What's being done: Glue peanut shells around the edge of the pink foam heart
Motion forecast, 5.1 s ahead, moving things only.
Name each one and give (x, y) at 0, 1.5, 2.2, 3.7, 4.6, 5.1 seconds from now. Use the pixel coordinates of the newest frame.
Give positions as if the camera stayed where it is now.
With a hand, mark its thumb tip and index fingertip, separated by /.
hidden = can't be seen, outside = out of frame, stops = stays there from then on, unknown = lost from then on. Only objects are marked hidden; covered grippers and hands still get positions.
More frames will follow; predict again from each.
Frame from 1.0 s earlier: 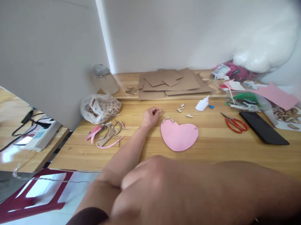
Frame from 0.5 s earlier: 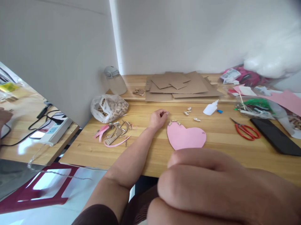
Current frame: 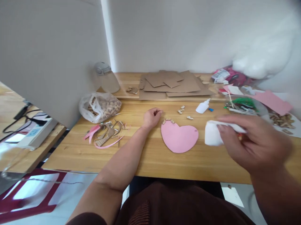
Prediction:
white paper tissue: (216, 133) (213, 127) stops
white glue bottle: (202, 108) (202, 108) (202, 108) (202, 108) (202, 108) (185, 109)
blue glue bottle cap: (211, 109) (211, 109) (211, 110) (210, 99) (208, 100) (198, 98)
left hand: (162, 111)/(162, 112) (163, 111)/(162, 113) (163, 111)/(162, 113) (163, 112)/(162, 113) (163, 111)/(162, 113) (176, 112)/(173, 105)
right hand: (233, 148)/(227, 141) (219, 109)/(215, 108) (211, 110)/(210, 112) (212, 101)/(208, 100) (204, 105)/(207, 104) (189, 108)/(190, 106)

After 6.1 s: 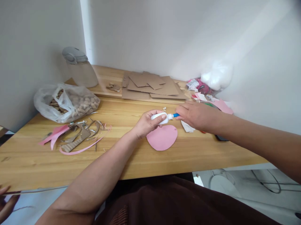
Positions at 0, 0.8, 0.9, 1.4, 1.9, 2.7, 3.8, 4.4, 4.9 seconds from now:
white glue bottle: (161, 119) (157, 119) (157, 119) (157, 113) (188, 108) stops
blue glue bottle cap: (176, 115) (166, 118) (165, 117) (167, 106) (195, 102) (194, 100) stops
left hand: (168, 115)/(165, 117) (160, 108)/(155, 117) (159, 107)/(155, 116) (153, 105)/(157, 107) (151, 113)/(153, 113) (148, 114)/(154, 113) (146, 118)/(151, 114) (148, 121)/(151, 115) (148, 122)/(152, 115)
right hand: (175, 115)/(179, 118) (166, 120)/(171, 122) (165, 118)/(170, 121) (158, 112)/(160, 113) (190, 107)/(191, 109) (194, 109)/(194, 110) (158, 122)/(156, 119) (157, 126)/(155, 120) (156, 126)/(155, 120)

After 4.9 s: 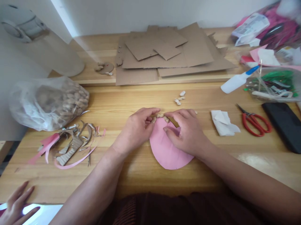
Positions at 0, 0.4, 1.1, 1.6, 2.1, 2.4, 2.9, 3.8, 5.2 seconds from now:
left hand: (154, 122)/(160, 111) (153, 123)/(161, 111) (159, 118)/(169, 114) (150, 112)/(158, 106) (146, 114)/(154, 105) (143, 117)/(153, 108) (144, 118)/(154, 109) (146, 117)/(155, 110) (150, 127)/(157, 112)
right hand: (167, 128)/(164, 117) (167, 128)/(164, 117) (169, 126)/(167, 119) (169, 127)/(168, 118) (169, 128)/(166, 120) (160, 137)/(158, 125) (158, 138)/(156, 124) (161, 135)/(159, 121) (172, 128)/(168, 120)

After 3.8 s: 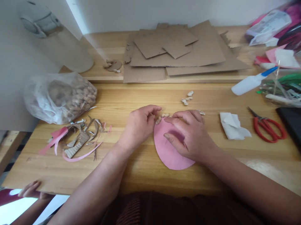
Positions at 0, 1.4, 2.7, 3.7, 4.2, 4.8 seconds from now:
left hand: (152, 116)/(161, 109) (155, 126)/(164, 111) (156, 125)/(165, 113) (160, 114)/(170, 111) (151, 107)/(160, 101) (163, 117)/(173, 115)
right hand: (167, 134)/(166, 121) (178, 128)/(174, 120) (179, 127)/(175, 120) (246, 127)/(240, 120) (247, 127)/(238, 118) (236, 126)/(228, 121)

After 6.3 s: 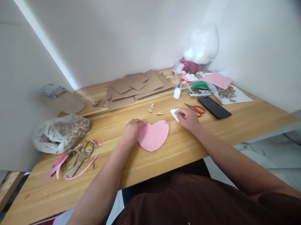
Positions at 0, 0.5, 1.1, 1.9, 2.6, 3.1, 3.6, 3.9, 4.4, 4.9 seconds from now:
right hand: (179, 114)/(175, 115) (177, 115)/(173, 116) (177, 116)/(173, 117) (153, 150)/(154, 149) (153, 142)/(152, 144) (151, 143)/(150, 143) stops

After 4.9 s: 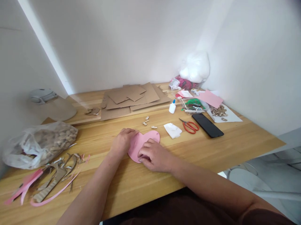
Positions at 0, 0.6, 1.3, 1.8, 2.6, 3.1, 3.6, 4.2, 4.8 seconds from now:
right hand: (141, 159)/(141, 160) (142, 159)/(141, 160) (142, 158)/(141, 160) (142, 157)/(140, 160) (142, 158)/(140, 160) (143, 157)/(141, 161) (143, 158)/(141, 160) (143, 148)/(143, 152) (139, 136)/(138, 134)

